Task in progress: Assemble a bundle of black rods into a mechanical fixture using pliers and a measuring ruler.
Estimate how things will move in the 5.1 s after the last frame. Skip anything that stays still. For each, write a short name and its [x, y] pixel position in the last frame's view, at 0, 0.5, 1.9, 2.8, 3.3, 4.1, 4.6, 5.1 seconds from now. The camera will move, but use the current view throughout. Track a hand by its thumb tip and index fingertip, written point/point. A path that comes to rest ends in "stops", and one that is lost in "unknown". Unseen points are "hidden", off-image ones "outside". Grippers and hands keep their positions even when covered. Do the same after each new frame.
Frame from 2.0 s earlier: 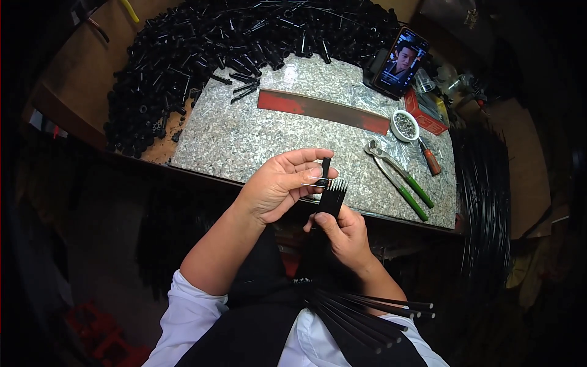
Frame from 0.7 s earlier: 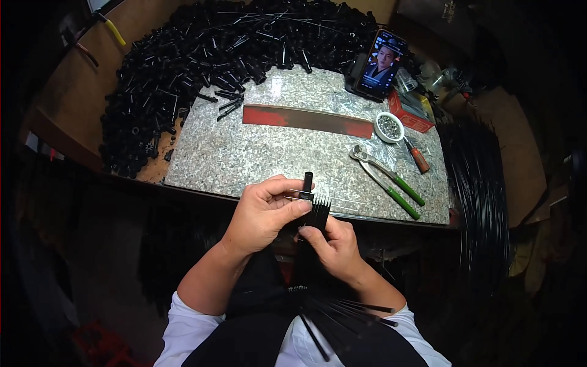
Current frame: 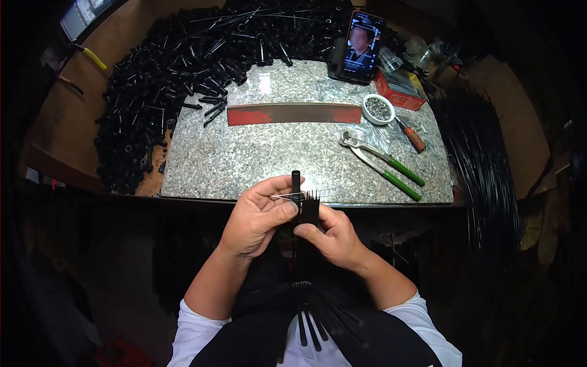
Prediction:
bundle of black rods: [304, 257] [302, 259] [303, 255] [305, 255] [293, 253] [285, 249] [293, 254] [301, 263]
slim black plastic hub: [296, 185] [291, 183] [293, 183] [303, 185] [297, 184] [290, 185] [299, 184] [321, 182]
black plastic runner sleeve: hidden hidden hidden hidden hidden hidden [290, 103] [331, 146]
left hand: [291, 202]/[301, 185] [284, 197]/[300, 189] [276, 190]/[302, 185] [286, 193]/[314, 191] [286, 193]/[312, 188] [276, 192]/[308, 185] [288, 193]/[317, 183] [308, 193]/[335, 186]
right hand: [294, 230]/[294, 219] [293, 229]/[292, 223] [297, 224]/[291, 226] [301, 224]/[297, 229] [336, 211]/[342, 207] [241, 89]/[247, 84] [288, 96]/[283, 73] [343, 137]/[329, 110]

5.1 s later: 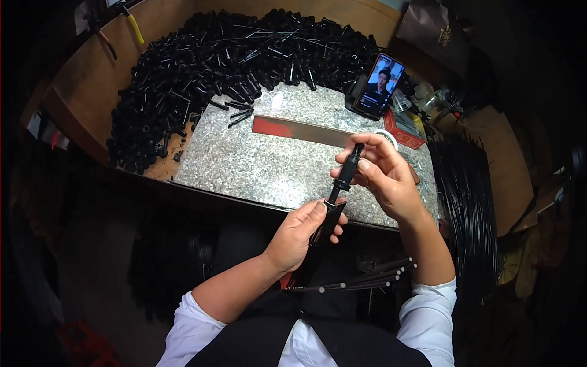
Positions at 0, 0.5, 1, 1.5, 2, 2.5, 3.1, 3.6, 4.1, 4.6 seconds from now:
black plastic runner sleeve: [349, 166] [338, 178] [339, 178] [341, 178] [339, 179] [338, 182] [331, 182] [329, 181] [329, 180] [321, 180]
left hand: [322, 203]/[343, 202] [320, 204]/[342, 209] [322, 205]/[342, 209] [324, 205]/[345, 212] [324, 206]/[345, 211] [323, 204]/[344, 211] [314, 202]/[337, 207] [312, 201]/[335, 210] [312, 199]/[333, 212] [305, 200]/[328, 205]
right hand: [362, 160]/[351, 136] [338, 183]/[337, 150] [336, 181]/[340, 151] [338, 181]/[341, 151] [337, 183]/[337, 152] [336, 185]/[336, 158] [325, 215]/[324, 195] [324, 216]/[322, 203] [323, 210]/[327, 203] [318, 217]/[316, 204]

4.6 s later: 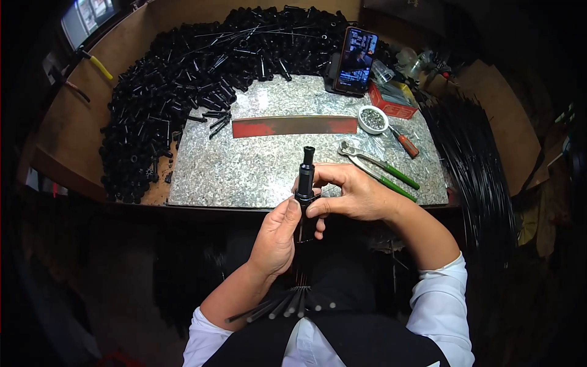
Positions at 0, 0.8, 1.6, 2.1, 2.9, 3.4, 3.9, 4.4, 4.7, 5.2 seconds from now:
bundle of black rods: [302, 266] [309, 263] [309, 257] [306, 257] [300, 262] [295, 253] [293, 251] [285, 247] [271, 239] [225, 234]
black plastic runner sleeve: [306, 174] [297, 177] [299, 175] [293, 173] [279, 178] [277, 183] [271, 183] [263, 183] [244, 167] [200, 170]
left hand: [293, 198]/[320, 198] [283, 200]/[313, 198] [288, 198]/[312, 192] [281, 196]/[309, 195] [273, 207]/[292, 191] [276, 210]/[300, 193] [272, 210]/[297, 190] [273, 207]/[297, 182] [235, 192]/[255, 171] [215, 197]/[212, 184]
right hand: [310, 213]/[306, 200] [309, 215]/[304, 202] [305, 214]/[307, 203] [301, 213]/[302, 180] [296, 217]/[296, 231] [297, 223]/[290, 232] [294, 221]/[292, 232] [286, 220]/[297, 233] [268, 215]/[270, 215] [228, 209]/[243, 208]

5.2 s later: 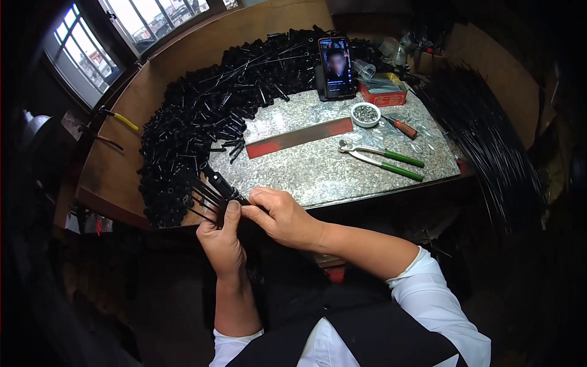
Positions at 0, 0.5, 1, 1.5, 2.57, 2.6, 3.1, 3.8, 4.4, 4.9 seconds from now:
bundle of black rods: [246, 231] [241, 228] [241, 233] [247, 233] [236, 233] [236, 233] [236, 229] [264, 237] [247, 221] [239, 212]
black plastic runner sleeve: [219, 183] [226, 188] [231, 196] [234, 186] [220, 207] [220, 208] [224, 214] [263, 236] [247, 216] [233, 204]
left hand: [234, 202]/[230, 193] [247, 203]/[239, 198] [246, 213]/[238, 202] [252, 207]/[241, 188] [249, 214]/[238, 209] [249, 215]/[238, 210] [254, 218]/[246, 213] [295, 245]/[282, 237] [277, 220]/[265, 214] [265, 209]/[265, 208]
right hand: [246, 211]/[258, 210] [252, 218]/[265, 214] [256, 223]/[268, 223] [257, 213]/[270, 215] [254, 223]/[263, 223] [254, 223]/[263, 224] [256, 228]/[263, 227] [277, 235]/[269, 232] [334, 183]/[331, 189] [385, 169]/[392, 160]

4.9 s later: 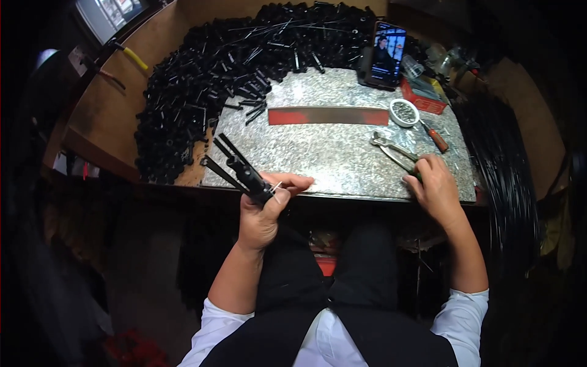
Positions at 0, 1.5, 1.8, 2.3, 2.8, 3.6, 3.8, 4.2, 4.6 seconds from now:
bundle of black rods: [252, 188] [270, 205] [275, 213] [276, 206] [280, 197] [291, 190] [284, 190] [275, 186] [287, 188]
black plastic runner sleeve: [248, 177] [274, 198] [282, 207] [280, 200] [286, 188] [297, 184] [288, 180] [280, 175] [296, 180]
green-handled pliers: [404, 158] [342, 219] [349, 252] [344, 245] [349, 239] [353, 213] [349, 218] [347, 214] [360, 215]
left hand: [286, 191]/[283, 190] [301, 244]/[306, 197] [314, 250]/[315, 214] [310, 247]/[312, 209] [313, 239]/[316, 199] [334, 224]/[316, 186] [333, 219]/[311, 182] [311, 219]/[304, 179] [329, 229]/[308, 190]
right hand: [411, 176]/[421, 170] [377, 230]/[379, 221] [365, 290]/[358, 270] [356, 272]/[362, 264] [367, 248]/[365, 256] [375, 233]/[370, 207] [363, 242]/[370, 236] [362, 240]/[365, 224] [388, 241]/[378, 196]

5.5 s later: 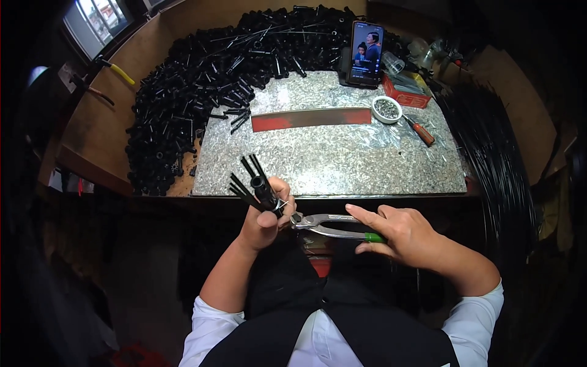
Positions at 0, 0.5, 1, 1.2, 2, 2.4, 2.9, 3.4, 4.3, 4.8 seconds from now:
bundle of black rods: [260, 200] [243, 194] [253, 199] [265, 199] [272, 192] [279, 216] [268, 208] [266, 203] [283, 199] [278, 192]
black plastic runner sleeve: [263, 192] [245, 190] [258, 196] [270, 195] [279, 191] [287, 215] [279, 209] [276, 205] [293, 197] [286, 194]
green-handled pliers: [341, 227] [379, 184] [368, 199] [364, 196] [356, 201] [355, 238] [351, 223] [349, 220] [350, 220] [357, 206]
left hand: [263, 223]/[283, 201] [260, 217]/[270, 204] [283, 237]/[280, 209] [301, 236]/[287, 212] [320, 223]/[294, 208] [308, 255]/[301, 220] [302, 246]/[308, 206] [296, 247]/[307, 204] [316, 242]/[315, 206] [314, 225]/[309, 192]
right hand: [362, 252]/[351, 206] [385, 224]/[401, 195] [391, 200]/[410, 196] [389, 192]/[404, 185] [386, 196]/[400, 203] [375, 264]/[386, 246] [378, 249]/[387, 217] [375, 243]/[384, 216] [379, 234]/[357, 212] [372, 212]/[374, 203]

